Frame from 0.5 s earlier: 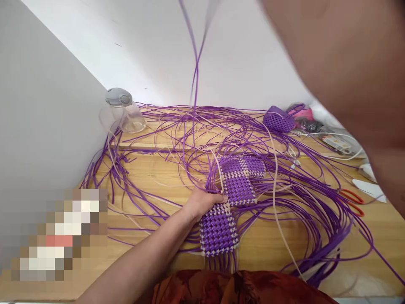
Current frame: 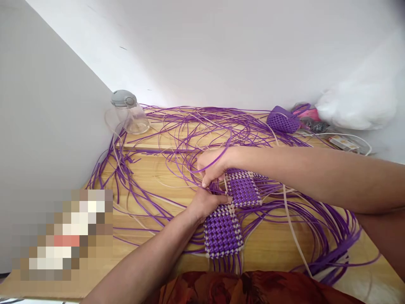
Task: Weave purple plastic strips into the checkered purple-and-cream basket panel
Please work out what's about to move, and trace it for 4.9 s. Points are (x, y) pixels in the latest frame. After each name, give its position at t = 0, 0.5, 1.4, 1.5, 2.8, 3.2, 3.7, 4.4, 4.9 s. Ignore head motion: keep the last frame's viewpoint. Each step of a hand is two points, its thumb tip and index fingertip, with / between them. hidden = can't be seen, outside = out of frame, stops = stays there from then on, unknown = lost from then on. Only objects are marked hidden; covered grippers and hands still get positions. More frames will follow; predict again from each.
checkered purple-and-cream woven panel: (232, 209) (234, 205) (235, 206) (235, 205) (237, 205) stops
long purple plastic strip: (215, 160) (213, 164) (209, 171) (212, 165) (219, 179) (220, 180) (219, 180) (217, 176) (219, 184)
cream plastic strip: (222, 165) (222, 165) hidden hidden (232, 184) (240, 204) (235, 196) (234, 187) (236, 194)
left hand: (234, 198)/(229, 185) (234, 199)/(230, 196) (234, 196)/(228, 186) (230, 190)/(226, 188) (226, 203)/(234, 200) (225, 205)/(232, 204) (222, 205)/(232, 205) (232, 201)/(227, 202) (232, 201)/(229, 202)

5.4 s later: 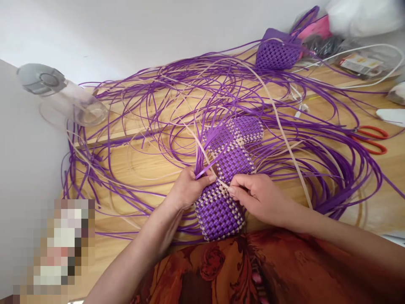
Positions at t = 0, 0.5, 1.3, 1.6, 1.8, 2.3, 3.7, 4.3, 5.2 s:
checkered purple-and-cream woven panel: (227, 181) (228, 180) (228, 190) (230, 184) (230, 184) (229, 184) (225, 192) stops
long purple plastic strip: (206, 167) (201, 159) (202, 158) (203, 145) (206, 145) (197, 154) (196, 157) (198, 161) (211, 170)
cream plastic strip: (214, 174) (215, 172) (205, 158) (205, 140) (206, 139) hidden (213, 152) stops
left hand: (218, 177)/(213, 181) (219, 179)/(215, 183) (223, 181)/(220, 179) (225, 182)/(221, 183) (222, 176)/(216, 183) (222, 176)/(218, 182) (220, 189)/(215, 181) (218, 197)/(220, 183) (222, 191)/(223, 185)
right hand: (232, 188)/(239, 199) (232, 189)/(235, 197) (212, 165)/(218, 168) (204, 128)/(204, 130) (200, 130)/(202, 136) unknown

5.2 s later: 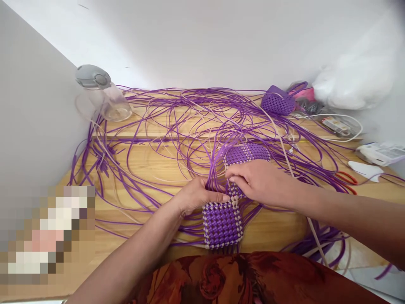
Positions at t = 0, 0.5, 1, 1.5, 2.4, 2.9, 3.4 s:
long purple plastic strip: (220, 181) (227, 188) (228, 188) (227, 189) (232, 171) (235, 154) (245, 165)
right hand: (235, 178)/(234, 183) (237, 189)/(235, 194) (233, 193)/(229, 189) (226, 198)/(219, 185) (229, 180)/(235, 184) (215, 173)/(220, 175) (225, 177)/(230, 179)

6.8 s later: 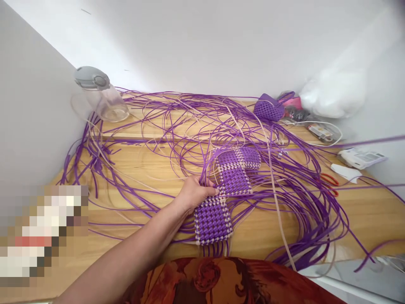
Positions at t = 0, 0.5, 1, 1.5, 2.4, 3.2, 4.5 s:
checkered purple-and-cream woven panel: (225, 195) (224, 196) (220, 197) (221, 198) (221, 198) (216, 207) (220, 202)

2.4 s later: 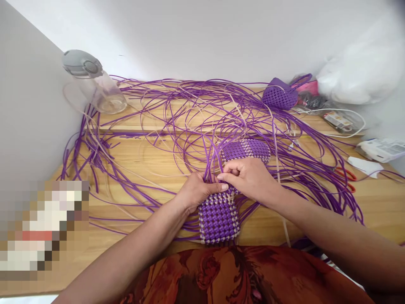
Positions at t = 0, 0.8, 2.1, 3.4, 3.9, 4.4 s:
checkered purple-and-cream woven panel: (227, 196) (220, 205) (224, 199) (226, 199) (225, 200) (225, 195)
long purple plastic strip: (217, 177) (220, 190) (218, 181) (198, 182) (201, 178) (204, 180)
left hand: (231, 187)/(226, 180) (228, 188)/(220, 185) (225, 188)/(222, 186) (226, 190)/(223, 185) (225, 188)/(223, 183) (225, 185)/(223, 177)
right hand: (219, 175)/(226, 180) (235, 209)/(234, 215) (228, 181)/(227, 186) (201, 183)/(203, 188) (211, 180)/(211, 181) (210, 178)/(208, 182)

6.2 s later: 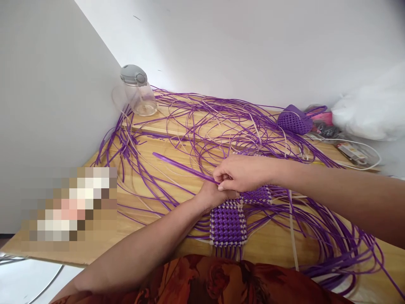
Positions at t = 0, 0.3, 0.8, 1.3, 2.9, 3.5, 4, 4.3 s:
checkered purple-and-cream woven panel: (237, 203) (241, 200) (239, 203) (241, 200) (243, 201) (244, 202) stops
long purple plastic strip: (190, 170) (194, 66) (173, 164) (199, 159) (207, 156) (230, 185) (235, 188) (241, 187)
left hand: (238, 194)/(237, 183) (241, 194)/(240, 185) (239, 193)/(236, 183) (241, 194)/(238, 191) (243, 194)/(237, 193) (245, 195)/(240, 192) (240, 191)/(234, 191) (240, 191)/(231, 190)
right hand: (222, 188)/(224, 189) (183, 57)/(172, 93) (212, 180)/(210, 180) (200, 143)/(210, 144) (217, 158)/(221, 158) (242, 187)/(240, 190) (240, 191)/(241, 192) (249, 193)/(244, 188)

